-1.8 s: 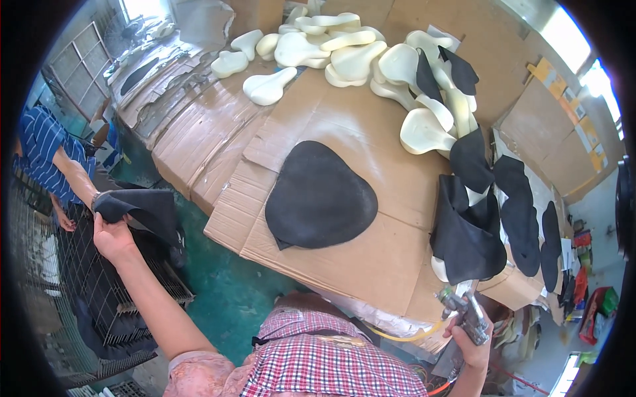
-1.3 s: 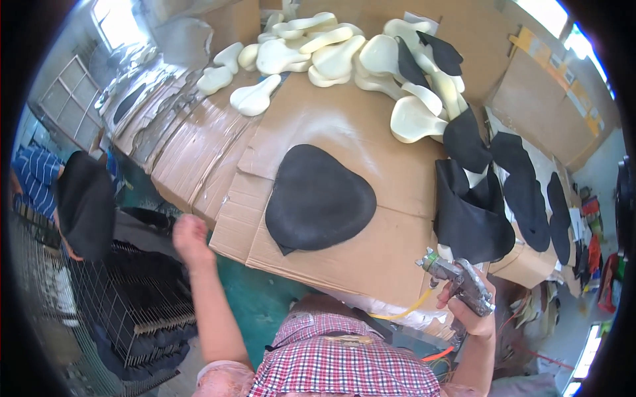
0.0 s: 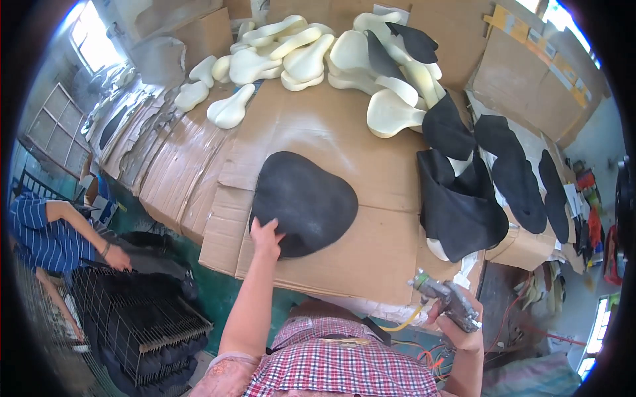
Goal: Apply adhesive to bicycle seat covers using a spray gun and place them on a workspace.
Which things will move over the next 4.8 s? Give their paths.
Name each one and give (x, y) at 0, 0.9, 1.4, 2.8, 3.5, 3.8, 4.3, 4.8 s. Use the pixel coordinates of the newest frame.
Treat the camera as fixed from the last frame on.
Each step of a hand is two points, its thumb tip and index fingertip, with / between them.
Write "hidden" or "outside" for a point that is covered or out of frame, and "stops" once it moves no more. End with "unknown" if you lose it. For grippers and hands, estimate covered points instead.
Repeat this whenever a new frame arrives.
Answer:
metal spray gun: (450, 301) (445, 331) (463, 293) (452, 312) (460, 303) (458, 310) (458, 325) (460, 286)
black seat cover: (303, 203) (153, 267) (144, 261) (67, 292) hidden hidden hidden hidden
black seat cover: hidden (291, 207) (291, 207) (291, 207) (303, 203) (273, 164) (154, 239) (105, 210)
left hand: (275, 220)/(266, 211) (116, 253)/(117, 246) (114, 261)/(116, 254) (259, 235)/(256, 234) (277, 215)/(268, 204) (210, 146)/(204, 128) (114, 237)/(111, 227) (153, 241)/(147, 234)
right hand: (439, 323)/(444, 285) (438, 353)/(433, 320) (449, 312)/(457, 274) (442, 334)/(441, 301) (447, 328)/(451, 289) (446, 332)/(451, 293) (447, 348)/(447, 311) (445, 307)/(451, 269)

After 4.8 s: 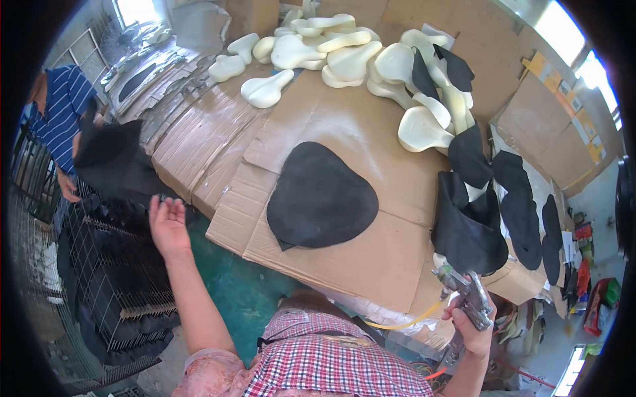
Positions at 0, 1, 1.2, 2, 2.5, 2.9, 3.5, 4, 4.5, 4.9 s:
metal spray gun: (469, 296) (463, 308) (465, 309) (466, 322) (458, 328) (467, 334) (468, 301) (453, 306) (466, 306) (475, 317)
black seat cover: (320, 197) (320, 197) (320, 197) (335, 197) (354, 150) (183, 194) (172, 213) (80, 227) (80, 227) hidden
left hand: (164, 204)/(157, 195) (271, 224)/(266, 219) (267, 222)/(264, 219) (287, 217)/(277, 201) (278, 127)/(273, 108) (140, 177)/(143, 166) (138, 205)/(133, 198) (236, 208)/(233, 201) (274, 224)/(269, 219) (276, 218)/(267, 212)
right hand: (454, 313)/(463, 279) (451, 326)/(452, 295) (460, 325)/(463, 292) (452, 341)/(464, 307) (449, 345)/(457, 310) (454, 351)/(459, 320) (453, 319)/(462, 284) (439, 329)/(440, 294) (454, 323)/(457, 291) (462, 336)/(467, 303)

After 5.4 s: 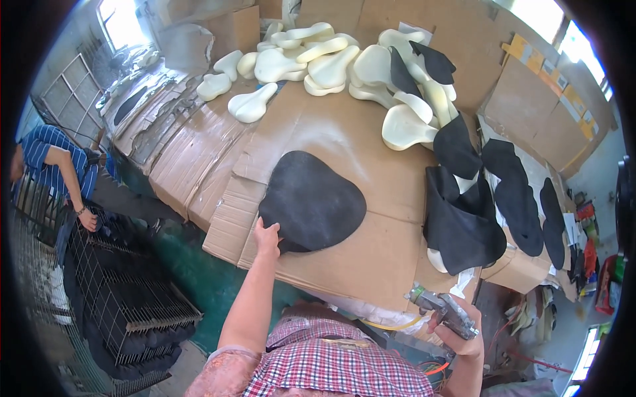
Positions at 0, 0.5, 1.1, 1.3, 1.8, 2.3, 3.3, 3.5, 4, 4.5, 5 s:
metal spray gun: (447, 312) (449, 327) (437, 310) (457, 289) (434, 317) (452, 284) (458, 296) (446, 310) (453, 314) (465, 322) (452, 284)
black seat cover: (311, 202) (268, 184) (164, 228) (153, 215) (103, 191) (103, 191) hidden hidden hidden hidden hidden
black seat cover: hidden (304, 202) (304, 202) (304, 202) (304, 202) (304, 202) (313, 201) (310, 201) (288, 152) (150, 203) (91, 211)
left hand: (279, 225)/(267, 214) (199, 166)/(193, 152) (129, 225)/(127, 217) (129, 227)/(126, 219) (196, 221)/(189, 216) (268, 236)/(261, 229) (277, 228)/(272, 222) (279, 226)/(268, 222) (234, 135)/(224, 123) (123, 209)/(118, 204) (193, 225)/(189, 219)
right hand: (441, 330)/(439, 299) (440, 347)/(444, 311) (426, 332)/(425, 296) (442, 310)/(449, 272) (427, 339)/(420, 305) (440, 306)/(443, 267) (446, 316)/(449, 283) (440, 328)/(441, 294) (441, 337)/(445, 299) (454, 344)/(460, 308) (437, 306)/(444, 266)

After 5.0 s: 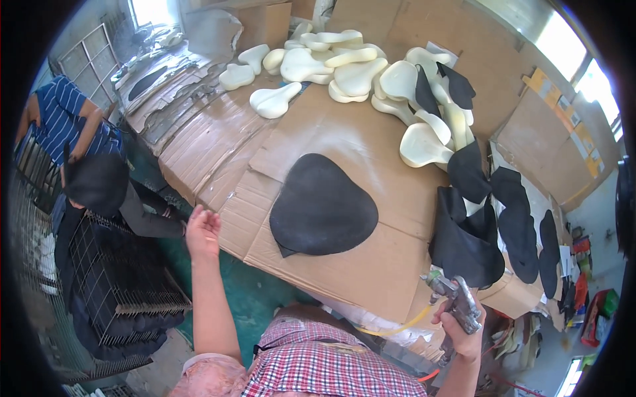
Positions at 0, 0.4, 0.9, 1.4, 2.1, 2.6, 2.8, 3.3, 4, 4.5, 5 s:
metal spray gun: (459, 300) (448, 336) (451, 323) (462, 328) (461, 326) (472, 330) (450, 346) (468, 311) (452, 327) (468, 319) (456, 332)
black seat cover: (322, 206) (322, 206) (322, 206) (333, 206) (306, 162) (166, 186) (151, 183) (101, 204) hidden hidden hidden
left hand: (203, 213)/(200, 206) (256, 230)/(252, 223) (275, 234)/(269, 229) (277, 227)/(268, 220) (267, 153)/(261, 134) (132, 181)/(130, 171) (132, 189)/(128, 181) (234, 214)/(230, 207) (275, 230)/(271, 225) (275, 226)/(268, 219) (279, 220)/(275, 215)
right hand: (443, 318)/(453, 283) (438, 355)/(438, 322) (446, 338)/(446, 309) (451, 345)/(456, 316) (447, 346)/(456, 311) (457, 346)/(469, 313) (442, 362)/(446, 328) (454, 325)/(462, 295) (445, 345)/(446, 316) (456, 336)/(462, 307) (446, 350)/(450, 318)

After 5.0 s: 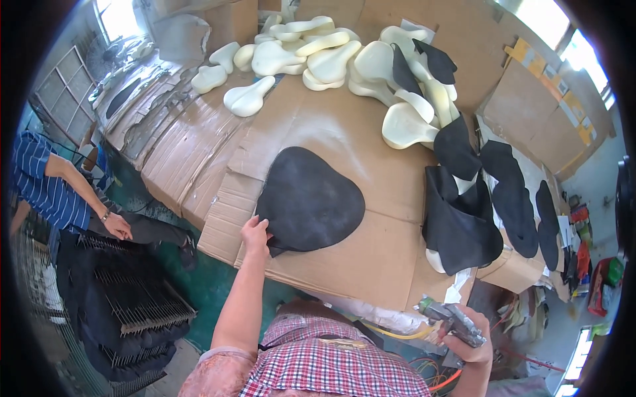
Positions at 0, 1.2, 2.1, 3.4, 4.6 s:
metal spray gun: (455, 322) (468, 304) (457, 308) (461, 290) (459, 321)
black seat cover: (308, 200) (143, 214) (59, 267) hidden hidden
black seat cover: hidden (303, 200) (303, 200) (307, 201) (105, 180)
left hand: (265, 221)/(261, 215) (100, 219)/(100, 211) (250, 229)/(245, 224) (267, 224)/(258, 214) (110, 235)/(111, 228)
right hand: (446, 341)/(447, 307) (453, 322)/(459, 287) (446, 325)/(450, 290) (448, 311)/(453, 276) (450, 341)/(449, 306)

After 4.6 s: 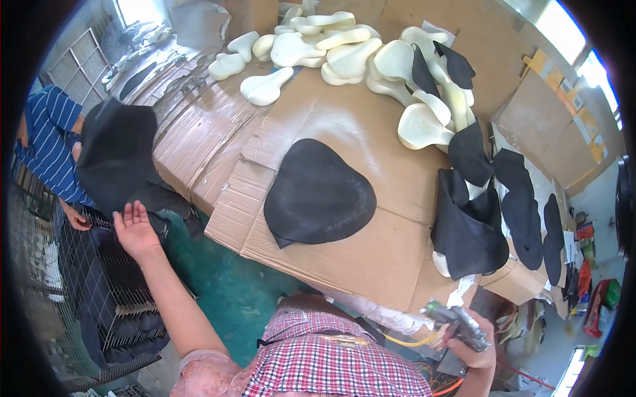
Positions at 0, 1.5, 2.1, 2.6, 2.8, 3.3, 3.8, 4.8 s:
metal spray gun: (462, 326) (476, 316) (472, 306) (482, 308) (468, 328) (473, 299) (461, 313) (472, 302)
black seat cover: (318, 194) (323, 193) (288, 154) (169, 169) (155, 162) (69, 194) (69, 194) hidden
left hand: (119, 213)/(120, 206) (278, 213)/(265, 208) (247, 140)/(239, 123) (139, 176)/(133, 161) (140, 188)/(137, 179) (250, 215)/(247, 208) (269, 218)/(265, 215) (281, 193)/(276, 191)
right hand: (451, 345)/(454, 310) (464, 335)/(470, 300) (461, 327)/(468, 290) (468, 328)/(477, 293) (458, 347)/(461, 313) (460, 316)/(466, 283) (456, 330)/(455, 300) (459, 322)/(468, 287)

